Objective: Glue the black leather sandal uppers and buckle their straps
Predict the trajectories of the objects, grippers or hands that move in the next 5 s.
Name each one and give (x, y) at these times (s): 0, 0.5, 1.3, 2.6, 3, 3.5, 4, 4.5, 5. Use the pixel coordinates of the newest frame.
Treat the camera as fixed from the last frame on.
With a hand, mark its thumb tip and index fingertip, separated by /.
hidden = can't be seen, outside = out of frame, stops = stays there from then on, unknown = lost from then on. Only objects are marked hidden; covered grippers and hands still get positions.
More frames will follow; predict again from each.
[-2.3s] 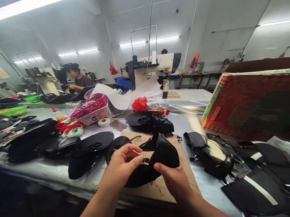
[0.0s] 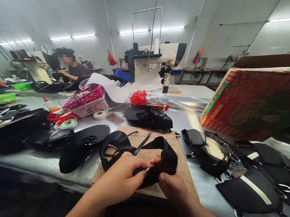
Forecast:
black leather sandal upper with strap: (156, 162) (152, 170) (149, 172) (143, 168) (145, 173) (161, 159) (163, 164) (164, 169) (162, 168)
left hand: (143, 171)/(154, 172) (146, 172)/(148, 176) (148, 180)/(153, 186) (164, 203)/(164, 204) (161, 208)/(166, 202) (172, 183)/(185, 192) unknown
right hand: (163, 175)/(153, 162) (164, 188)/(162, 175) (153, 176)/(154, 176) (174, 211)/(172, 200) (174, 215)/(171, 207) (195, 177)/(189, 173) (191, 156)/(187, 155) (196, 176)/(191, 174) (191, 177)/(183, 171)

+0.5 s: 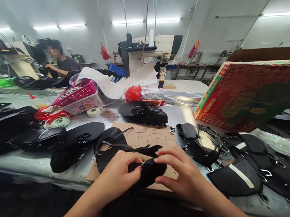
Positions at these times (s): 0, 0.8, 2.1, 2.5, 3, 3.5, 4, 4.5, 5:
black leather sandal upper with strap: (146, 166) (143, 168) (138, 164) (140, 169) (155, 155) (156, 159) (158, 164) (156, 163) (170, 162)
small metal buckle with black loop: (143, 164) (142, 171) hidden hidden hidden hidden hidden hidden (157, 171)
left hand: (140, 168)/(142, 172) (142, 176)/(147, 181) (157, 196)/(157, 197) (155, 201)/(160, 195) (166, 177)/(178, 185) unknown
right hand: (157, 182)/(155, 171) (148, 172)/(148, 171) (167, 203)/(166, 192) (168, 207)/(165, 200) (188, 170)/(182, 166) (185, 150)/(181, 149) (188, 169)/(183, 167) (184, 170)/(177, 164) (168, 181)/(163, 165)

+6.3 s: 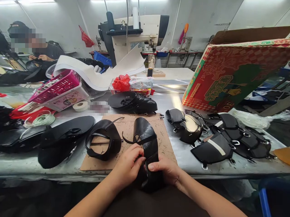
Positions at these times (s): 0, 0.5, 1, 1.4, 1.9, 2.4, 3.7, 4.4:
black leather sandal upper with strap: (147, 151) (147, 153) (143, 155) (143, 155) (143, 155) (143, 156) (140, 153) (139, 155)
small metal buckle with black loop: (138, 158) (139, 157) (134, 165) (136, 163) (136, 162) (137, 164) (134, 158) (139, 170)
left hand: (142, 156)/(144, 162) (137, 157)/(142, 155) (137, 163)/(134, 161) (138, 161)/(134, 160) (137, 162)/(133, 159) (139, 164)/(133, 158) (130, 168)/(131, 168) (126, 173)/(124, 179)
right hand: (150, 169)/(143, 162) (147, 165)/(142, 163) (142, 168)/(137, 159) (141, 169)/(137, 158) (141, 169)/(138, 158) (140, 169)/(138, 158) (147, 170)/(153, 166) (138, 178)/(138, 172)

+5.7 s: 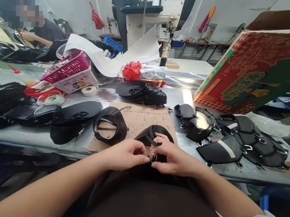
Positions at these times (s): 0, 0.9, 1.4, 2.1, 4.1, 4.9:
black leather sandal upper with strap: (153, 145) (149, 143) (150, 144) (148, 142) (154, 145) (64, 119)
small metal buckle with black loop: (154, 158) (153, 160) (151, 160) (144, 153) hidden hidden
left hand: (147, 160)/(145, 163) (148, 166)/(146, 172) (147, 166)/(142, 172) (143, 162)/(140, 163) (141, 161)/(144, 157) (62, 96)/(65, 101)
right hand: (153, 165)/(152, 162) (154, 168)/(155, 158) (153, 170)/(150, 167) (155, 159)/(149, 154) (172, 157)/(172, 168) (133, 142)/(131, 143)

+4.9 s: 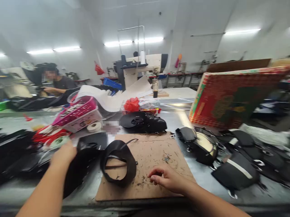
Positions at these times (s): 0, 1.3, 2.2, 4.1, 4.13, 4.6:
black leather sandal upper with strap: (118, 163) (139, 160) (152, 165) (162, 167) (163, 166) (159, 168)
small metal buckle with black loop: hidden hidden (171, 148) (171, 148) (171, 148) (166, 129)
left hand: (83, 138)/(83, 142) (131, 148)/(124, 144) (156, 169)/(157, 164) (161, 134)/(160, 136) (164, 136)/(163, 137) (166, 131)/(165, 131)
right hand: (150, 177)/(147, 179) (169, 141)/(169, 140) (160, 169)/(153, 160) (173, 185)/(166, 172) (174, 184)/(168, 172) (173, 162)/(171, 152)

